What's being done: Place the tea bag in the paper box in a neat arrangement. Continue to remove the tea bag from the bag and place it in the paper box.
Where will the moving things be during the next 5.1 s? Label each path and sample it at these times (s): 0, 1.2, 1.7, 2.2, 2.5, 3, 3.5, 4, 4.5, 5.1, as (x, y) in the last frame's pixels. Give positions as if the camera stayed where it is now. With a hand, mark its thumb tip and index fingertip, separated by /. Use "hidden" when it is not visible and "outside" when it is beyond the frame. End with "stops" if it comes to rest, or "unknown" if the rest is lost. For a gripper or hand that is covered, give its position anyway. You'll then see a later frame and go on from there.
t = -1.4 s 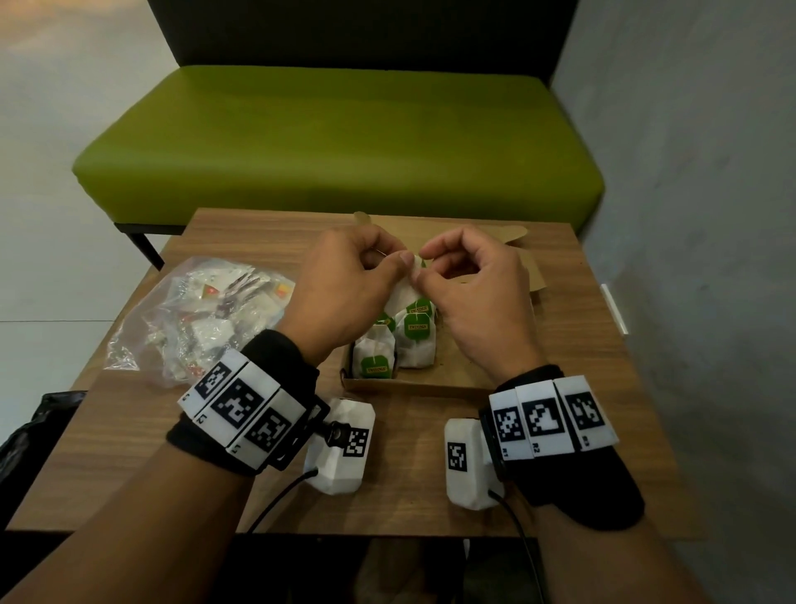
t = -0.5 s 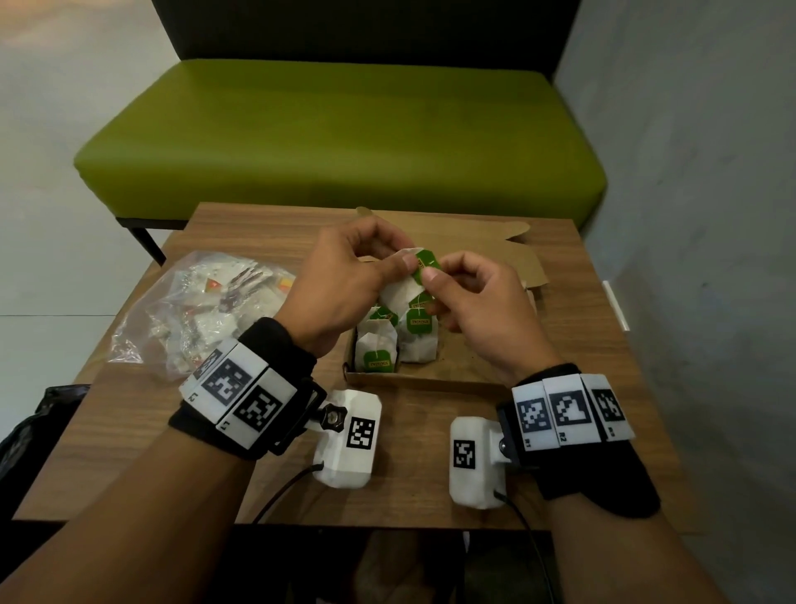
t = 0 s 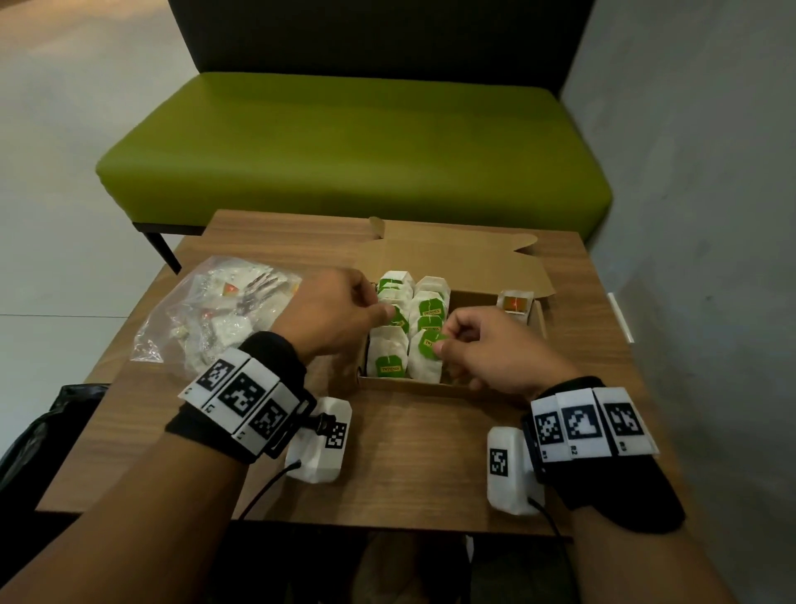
clear zip bag of tea bags: (218, 314) (218, 314) (170, 318) (182, 330) (190, 337) (187, 335) (209, 336) (219, 340) (253, 325) (220, 312)
bunch of orange-tag tea bags: hidden hidden hidden hidden hidden (277, 323) (284, 333) (270, 312) (300, 294) (387, 264)
left hand: (396, 303)/(378, 302) (308, 240)/(295, 256) (178, 311)/(184, 301) (195, 325)/(210, 283) (193, 321)/(217, 299) (181, 307)/(186, 316) (191, 308)/(210, 278) (221, 331)/(237, 302) (207, 313)/(213, 295) (336, 205)/(339, 227)
right hand: (431, 341)/(438, 347) (373, 292)/(375, 296) (274, 332)/(261, 320) (229, 373)/(253, 310) (232, 374)/(261, 305) (244, 338)/(250, 313) (268, 333)/(272, 332) (254, 313)/(261, 329) (289, 282)/(290, 289) (374, 244)/(376, 230)

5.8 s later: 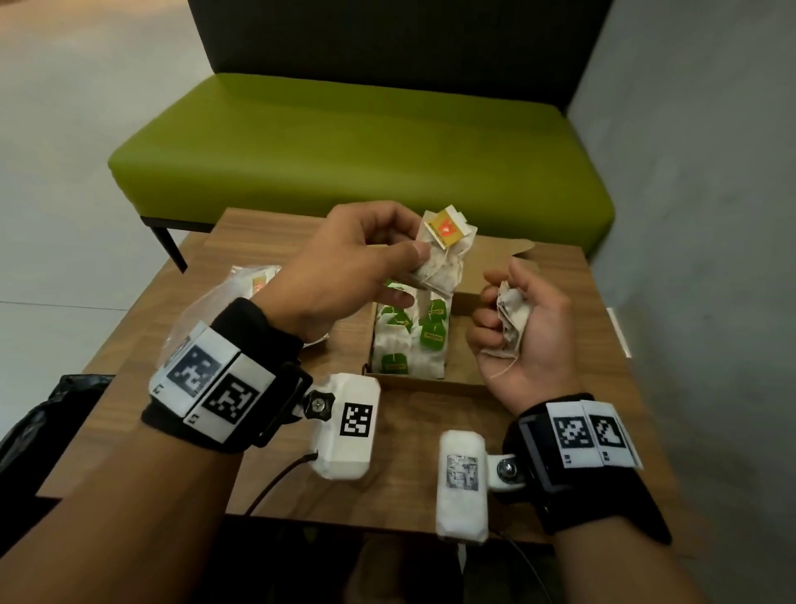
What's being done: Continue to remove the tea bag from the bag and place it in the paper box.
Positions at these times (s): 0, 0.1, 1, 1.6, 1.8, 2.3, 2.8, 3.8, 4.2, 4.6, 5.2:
bunch of orange-tag tea bags: (511, 318) (501, 326) (468, 317) (477, 312) (492, 312) (507, 307) (519, 313) (526, 311) (530, 307) (522, 309) (504, 303)
orange-tag tea bag: hidden hidden hidden (445, 294) (433, 292) (433, 231) (406, 184) (411, 270) (418, 272) (413, 288) (415, 284)
orange-tag tea bag: hidden hidden hidden hidden hidden (459, 278) (450, 347) stops
left hand: (427, 251)/(432, 249) (432, 243)/(439, 239) (449, 260)/(457, 243) (450, 268)/(440, 282) (439, 271)/(433, 276) (417, 225)/(413, 235) (389, 175)/(394, 182) (438, 266)/(438, 265) (473, 278)/(465, 252) (446, 245)/(448, 278) (436, 233)/(446, 251)
right hand: (504, 262)/(491, 277) (502, 266)/(488, 289) (484, 258)/(433, 265) (460, 272)/(459, 259) (469, 266)/(475, 261) (492, 265)/(512, 263) (506, 273)/(525, 267) (510, 271)/(537, 262) (510, 273)/(533, 253) (500, 276)/(518, 257) (465, 270)/(475, 257)

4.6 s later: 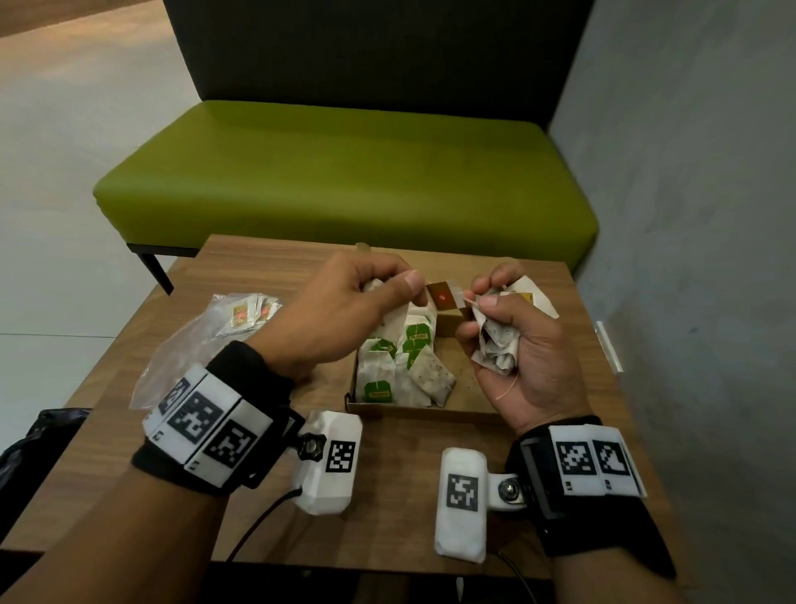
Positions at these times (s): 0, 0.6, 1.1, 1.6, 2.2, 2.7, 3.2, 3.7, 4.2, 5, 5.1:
bunch of orange-tag tea bags: (501, 336) (484, 329) (474, 322) (477, 315) (492, 332) (487, 338) (494, 336) (494, 334) (493, 337) (477, 339) (479, 338)
orange-tag tea bag: (391, 318) (393, 313) (390, 325) (378, 316) (367, 320) (388, 337) (381, 319) (381, 310) (406, 306) (416, 310) (417, 310)
left hand: (422, 274)/(426, 306) (411, 261)/(423, 278) (419, 266)/(432, 282) (408, 258)/(417, 265) (401, 260)/(407, 264) (430, 266)/(460, 274) (420, 271)/(425, 260) (407, 245)/(418, 247) (472, 314)/(457, 301) (480, 332)/(469, 310) (470, 312)/(460, 309)
right hand: (478, 303)/(495, 284) (444, 297)/(452, 284) (427, 303)/(438, 295) (426, 306)/(437, 288) (476, 283)/(481, 278) (462, 301)/(465, 281) (469, 292)/(472, 274) (471, 291)/(473, 275) (474, 287)/(473, 275) (498, 255)/(438, 285) (491, 257)/(441, 285)

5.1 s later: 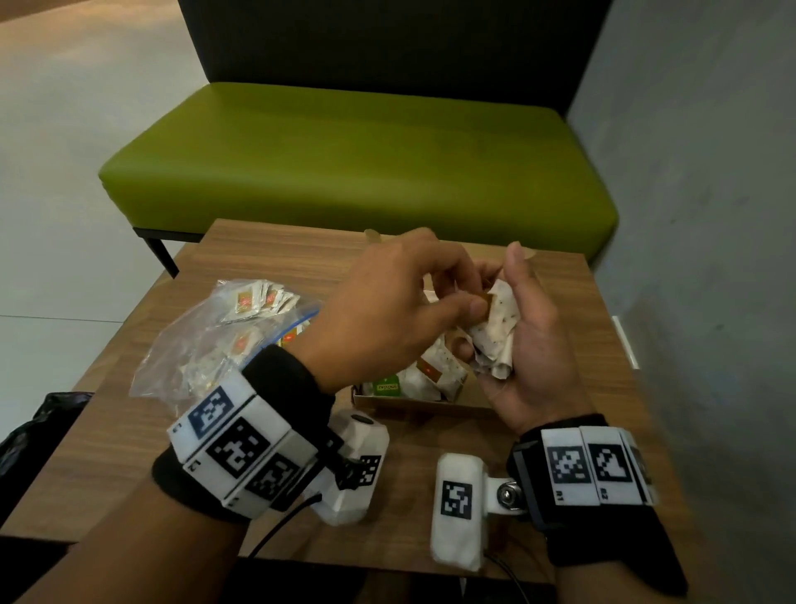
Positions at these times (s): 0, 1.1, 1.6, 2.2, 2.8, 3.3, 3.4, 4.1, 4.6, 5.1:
bunch of orange-tag tea bags: (496, 330) (491, 337) (502, 344) (484, 338) (489, 334) (475, 339) (469, 333) (462, 340) (462, 341) (469, 327)
orange-tag tea bag: (430, 299) (365, 328) (375, 315) (429, 292) (442, 297) (433, 263) (422, 256) (427, 261) (419, 263) (427, 291)
left hand: (487, 303)/(476, 298) (428, 260)/(426, 294) (412, 238)/(410, 264) (440, 269)/(439, 289) (450, 272)/(443, 277) (424, 234)/(422, 245) (412, 224)/(411, 235) (428, 256)/(419, 259) (423, 277)/(411, 259) (428, 284)/(432, 284)
right hand: (511, 243)/(456, 272) (471, 293)/(466, 283) (482, 296)/(475, 293) (446, 276)/(449, 307) (457, 264)/(452, 288) (439, 285)/(425, 304) (419, 300)/(414, 317) (421, 291)/(418, 317) (418, 300)/(416, 301) (438, 276)/(431, 278)

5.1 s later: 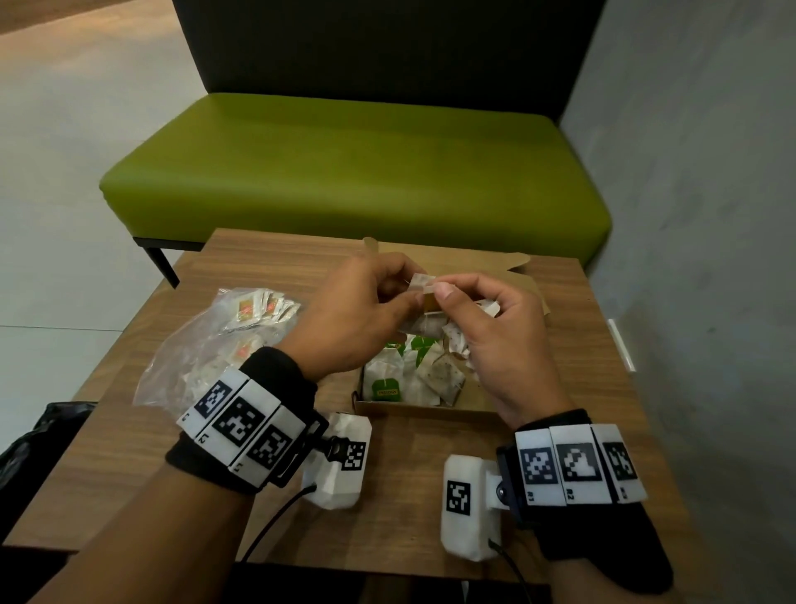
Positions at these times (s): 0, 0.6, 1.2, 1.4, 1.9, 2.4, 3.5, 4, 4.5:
bunch of orange-tag tea bags: (466, 334) (493, 345) (564, 383) (565, 384) (560, 389) (546, 381) (530, 364) (554, 378) (557, 386)
orange-tag tea bag: (425, 299) (445, 302) (518, 341) (512, 347) stops
orange-tag tea bag: (440, 374) (440, 374) hidden hidden hidden (452, 377) (521, 326) (552, 307) (535, 342)
left hand: (427, 292)/(430, 292) (441, 290)/(443, 294) (520, 339)/(513, 337) (497, 332)/(505, 334) (490, 313)/(490, 300) (452, 352)/(429, 333) (501, 298)/(508, 304) (547, 292)/(539, 295) (527, 333)/(518, 334)
right hand: (436, 284)/(429, 286) (465, 298)/(471, 294) (542, 334)/(548, 336) (543, 337)/(552, 340) (538, 344)/(543, 343) (522, 333)/(525, 332) (524, 309)/(508, 311) (534, 320)/(536, 308) (549, 327)/(548, 337)

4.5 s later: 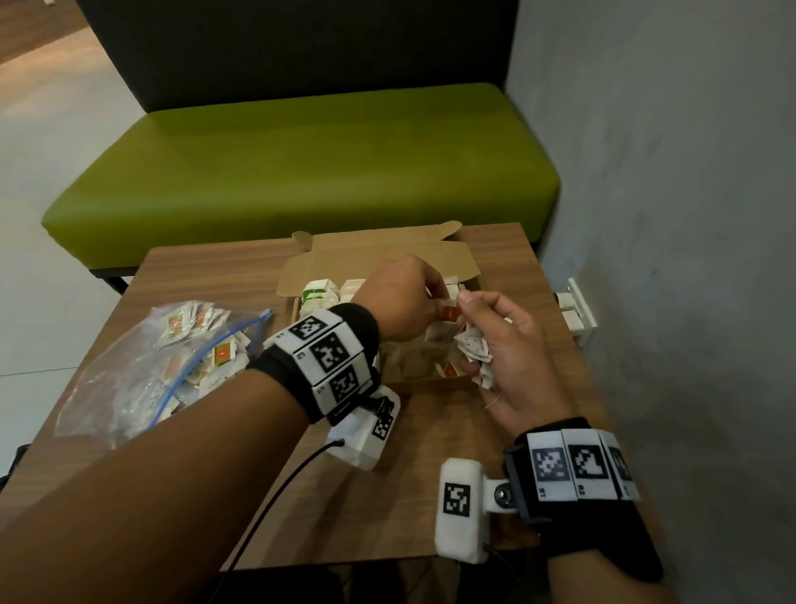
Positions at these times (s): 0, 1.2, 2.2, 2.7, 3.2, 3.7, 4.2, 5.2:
bunch of orange-tag tea bags: (475, 352) (471, 333) (495, 348) (475, 356) (475, 353) (461, 359) (455, 341) (448, 339)
orange-tag tea bag: (446, 313) (449, 335) stops
speckled white tea bag: hidden (469, 300) (446, 285) (430, 254) (451, 260) (453, 263) (417, 250) (438, 266)
left hand: (454, 305)/(446, 307) (462, 288)/(452, 292) (450, 279)/(454, 285) (427, 237)/(437, 240) (452, 253)/(446, 260) (440, 241)/(440, 267) (407, 232)/(414, 251) (421, 241)/(431, 264)
right hand: (462, 295)/(461, 305) (497, 254)/(446, 272) (468, 283)/(460, 287) (441, 293)/(439, 280) (446, 281)/(437, 277) (427, 292)/(423, 273) (420, 307)/(422, 308) (403, 302)/(400, 297)

